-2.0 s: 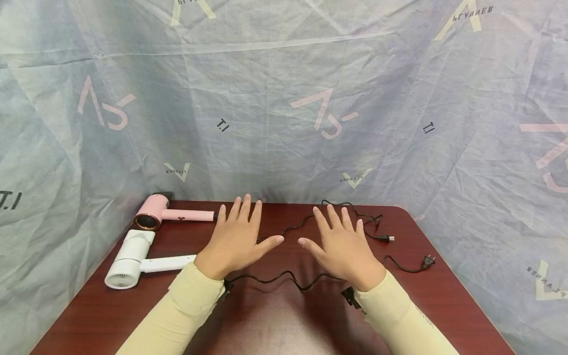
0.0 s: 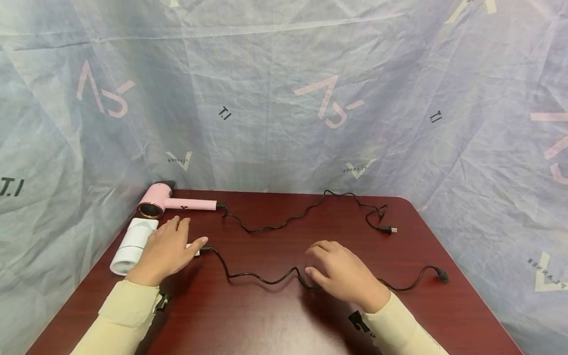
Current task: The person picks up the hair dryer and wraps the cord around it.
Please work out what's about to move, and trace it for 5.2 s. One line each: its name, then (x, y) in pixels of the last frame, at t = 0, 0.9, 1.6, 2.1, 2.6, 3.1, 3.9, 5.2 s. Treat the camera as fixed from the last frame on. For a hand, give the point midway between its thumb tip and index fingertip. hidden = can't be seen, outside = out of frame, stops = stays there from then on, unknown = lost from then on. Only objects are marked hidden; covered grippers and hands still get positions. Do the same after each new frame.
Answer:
white hair dryer with black cord: (139, 247) (139, 247) (147, 250) (150, 247) (161, 235) (174, 222) (195, 204) (228, 196)
left hand: (195, 229) (149, 235) (135, 249) (133, 244) (145, 231) (160, 209) (183, 190) (211, 184)
right hand: (307, 263) (311, 273) (312, 273) (313, 272) (313, 271) (311, 269) (303, 250) (303, 238)

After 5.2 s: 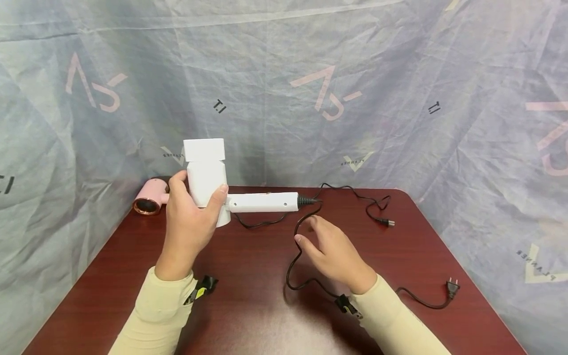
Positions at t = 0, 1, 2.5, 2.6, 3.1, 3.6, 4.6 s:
white hair dryer with black cord: (220, 193) (226, 198) (241, 204) (242, 205) (241, 205) (240, 206) (234, 202)
left hand: (205, 180) (214, 185) (234, 186) (234, 186) (234, 186) (233, 186) (224, 185)
right hand: (300, 233) (291, 249) (300, 240) (303, 237) (314, 221) (314, 213) (299, 227)

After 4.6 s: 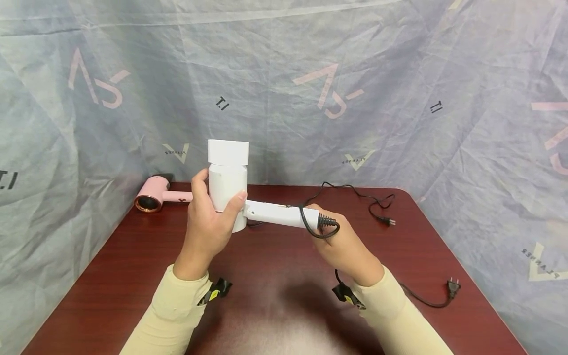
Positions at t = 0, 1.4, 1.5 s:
white hair dryer with black cord: (239, 198) (226, 190) (226, 189)
left hand: (228, 182) (215, 176) (215, 176)
right hand: (303, 223) (299, 247) (301, 246)

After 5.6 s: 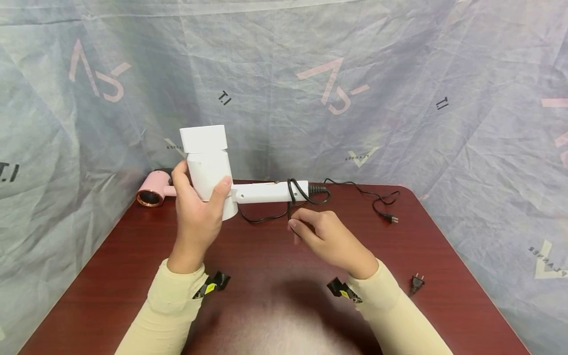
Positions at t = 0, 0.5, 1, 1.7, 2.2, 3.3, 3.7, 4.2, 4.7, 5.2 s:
white hair dryer with black cord: (224, 183) (215, 178) (216, 178) (235, 188) (245, 196) (244, 197) (234, 192) (213, 179) (211, 177) (218, 178)
left hand: (211, 168) (202, 165) (205, 165) (224, 171) (236, 177) (235, 177) (224, 172) (202, 165) (197, 163) (205, 165)
right hand: (292, 229) (294, 238) (299, 240) (302, 225) (312, 219) (304, 210) (296, 222) (286, 237) (285, 246) (291, 246)

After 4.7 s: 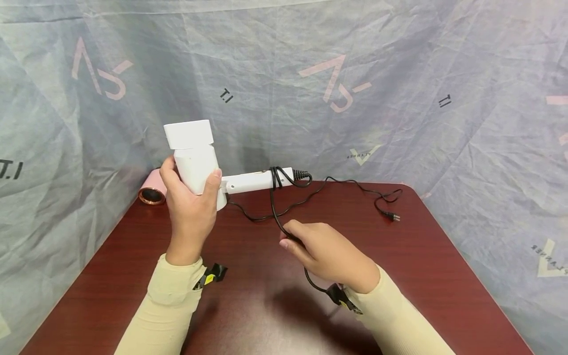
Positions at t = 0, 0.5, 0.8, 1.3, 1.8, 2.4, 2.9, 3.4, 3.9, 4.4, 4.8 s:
white hair dryer with black cord: (212, 176) (219, 177) (226, 179) (235, 186) (246, 194) (249, 198) (249, 199) (247, 199) (244, 197) (241, 192) (234, 187)
left hand: (199, 162) (207, 164) (213, 166) (224, 171) (236, 177) (242, 180) (242, 181) (240, 180) (236, 177) (230, 173) (221, 169)
right hand: (286, 244) (291, 244) (294, 236) (299, 222) (309, 210) (310, 205) (308, 207) (305, 207) (301, 207) (294, 212) (287, 222)

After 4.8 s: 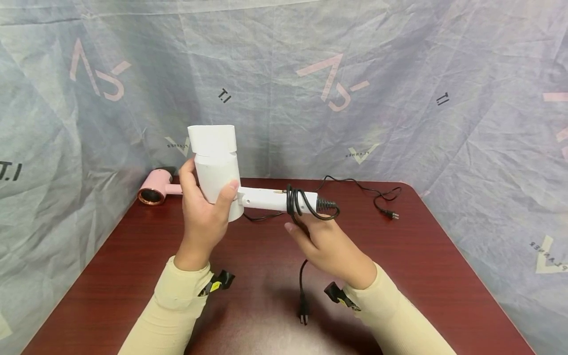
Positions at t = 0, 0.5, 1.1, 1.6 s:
white hair dryer with black cord: (232, 186) (224, 182) (223, 178) hidden
right hand: (285, 221) (282, 232) (282, 241) unknown

